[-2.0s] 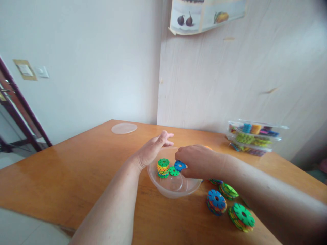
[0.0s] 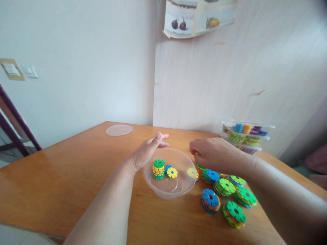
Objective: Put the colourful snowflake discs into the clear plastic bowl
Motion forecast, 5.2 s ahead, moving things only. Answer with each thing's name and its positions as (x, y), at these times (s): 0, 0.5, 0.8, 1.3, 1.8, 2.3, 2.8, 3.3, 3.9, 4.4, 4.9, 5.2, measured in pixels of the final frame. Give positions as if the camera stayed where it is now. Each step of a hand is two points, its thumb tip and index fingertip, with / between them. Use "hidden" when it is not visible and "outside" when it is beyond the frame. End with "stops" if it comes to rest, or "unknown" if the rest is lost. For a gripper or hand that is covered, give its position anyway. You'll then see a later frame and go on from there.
small yellow snowflake disc: (193, 173) (193, 171) (198, 157) (172, 171) (169, 171) (168, 169) (166, 168) (168, 167) (168, 167) (168, 167) hidden hidden
small orange snowflake disc: hidden hidden (193, 173) (193, 173) (193, 173) (193, 173) (193, 173) (193, 173) (197, 170) (172, 164) (170, 167) (170, 167)
left hand: (159, 133)/(169, 137) (159, 132)/(170, 139) (159, 134)/(169, 138) (159, 133)/(169, 137) (160, 133)/(169, 138) (160, 133)/(170, 139) (160, 133)/(169, 138) (155, 130)/(166, 135) (157, 132)/(157, 141) (157, 134)/(157, 144) stops
right hand: (197, 155)/(195, 156) (197, 178)/(192, 172) (201, 162)/(198, 155) (178, 169)/(175, 164) (179, 177)/(181, 182) (177, 176)/(178, 181) (175, 173)/(175, 178) (204, 169)/(197, 167) (201, 174)/(195, 169) (176, 169)/(171, 162) (201, 169)/(197, 165) (198, 177)/(195, 173)

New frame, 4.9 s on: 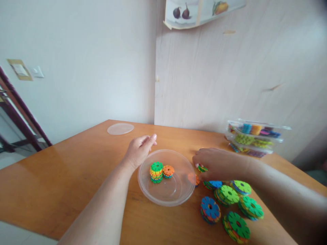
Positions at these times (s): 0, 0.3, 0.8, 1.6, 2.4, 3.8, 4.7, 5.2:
small orange snowflake disc: (193, 178) (194, 176) (176, 163) (169, 170) (169, 170) hidden hidden hidden
small yellow snowflake disc: hidden hidden (193, 180) (193, 177) (172, 174) (166, 170) stops
right hand: (202, 174)/(198, 169) (198, 181)/(195, 177) (180, 168)/(176, 162) (199, 186)/(193, 176) (180, 168)/(178, 169) (173, 169)/(175, 167) (201, 162)/(198, 162) (198, 184)/(193, 176)

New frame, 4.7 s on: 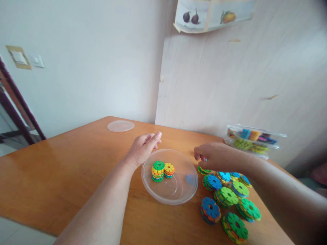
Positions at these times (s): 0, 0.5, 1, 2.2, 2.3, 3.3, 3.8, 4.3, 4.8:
small blue snowflake disc: (191, 179) (193, 177) (177, 159) (170, 167) (170, 167) hidden hidden hidden hidden
small blue snowflake disc: hidden hidden (193, 180) (198, 157) (188, 154) (169, 167) (169, 167) hidden hidden
small yellow snowflake disc: hidden hidden hidden (192, 180) (192, 180) (192, 177) (192, 154) (168, 167) (172, 171)
right hand: (202, 163)/(199, 163) (198, 185)/(193, 177) (180, 165)/(176, 157) (200, 164)/(195, 156) (190, 160)/(186, 152) (195, 186)/(188, 176) (195, 155)/(197, 155) (179, 161)/(179, 163) (220, 208)/(212, 195)

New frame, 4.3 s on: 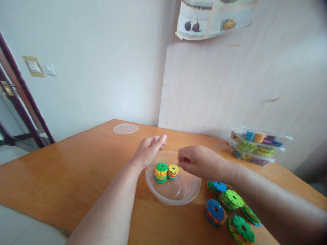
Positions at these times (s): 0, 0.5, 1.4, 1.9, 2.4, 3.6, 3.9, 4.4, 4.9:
blue snowflake disc: (216, 210) (216, 210) (184, 173) (174, 174) stops
large orange snowflake disc: hidden hidden (217, 209) (217, 209) (221, 203) (168, 205) stops
large yellow snowflake disc: hidden hidden hidden hidden (220, 212) (220, 212) (225, 197) (176, 203) (175, 204)
right hand: (183, 163)/(184, 165) (225, 210)/(217, 197) (188, 179)/(183, 172) (226, 198)/(223, 199) (230, 211)/(223, 203) unknown

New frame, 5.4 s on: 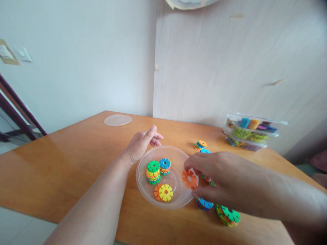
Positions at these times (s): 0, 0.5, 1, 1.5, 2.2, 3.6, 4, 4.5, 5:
large light orange snowflake disc: (190, 179) (168, 194) (168, 194) (168, 194) hidden hidden hidden hidden hidden
large blue snowflake disc: (205, 202) (205, 202) (213, 185) (171, 193) (164, 195) (158, 194) stops
large yellow snowflake disc: hidden hidden (206, 199) (206, 199) (206, 199) (206, 199) (212, 185) (163, 191) (163, 199)
left hand: (154, 127)/(162, 140) (155, 127)/(162, 140) (154, 127)/(163, 141) (155, 127)/(163, 141) (156, 128)/(164, 141) (155, 128)/(163, 140) (156, 128)/(163, 140) (158, 129)/(165, 141) (152, 127)/(171, 139)
right hand: (199, 185)/(196, 181) (217, 193)/(220, 198) (219, 192)/(215, 189) (180, 196)/(172, 186) (172, 189)/(173, 189) (219, 200)/(207, 196) (219, 191)/(210, 184) (168, 203)/(168, 191) (217, 199)/(210, 197)

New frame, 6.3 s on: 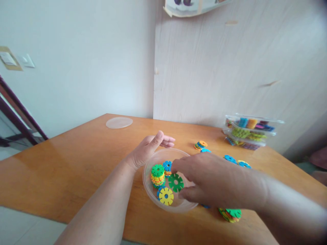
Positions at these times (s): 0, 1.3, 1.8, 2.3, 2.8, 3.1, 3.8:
large green snowflake disc: (176, 182) (162, 193) (162, 193) hidden hidden hidden hidden
large red snowflake disc: hidden (208, 194) (173, 184) (163, 194) stops
large purple snowflake disc: hidden hidden hidden (206, 200) (206, 200) (207, 196) (174, 183)
right hand: (185, 189)/(183, 183) (217, 199)/(208, 197) (183, 189)/(184, 187) (173, 192)/(172, 195) (211, 171)/(217, 178) (219, 204)/(207, 197) (182, 188)/(181, 183)

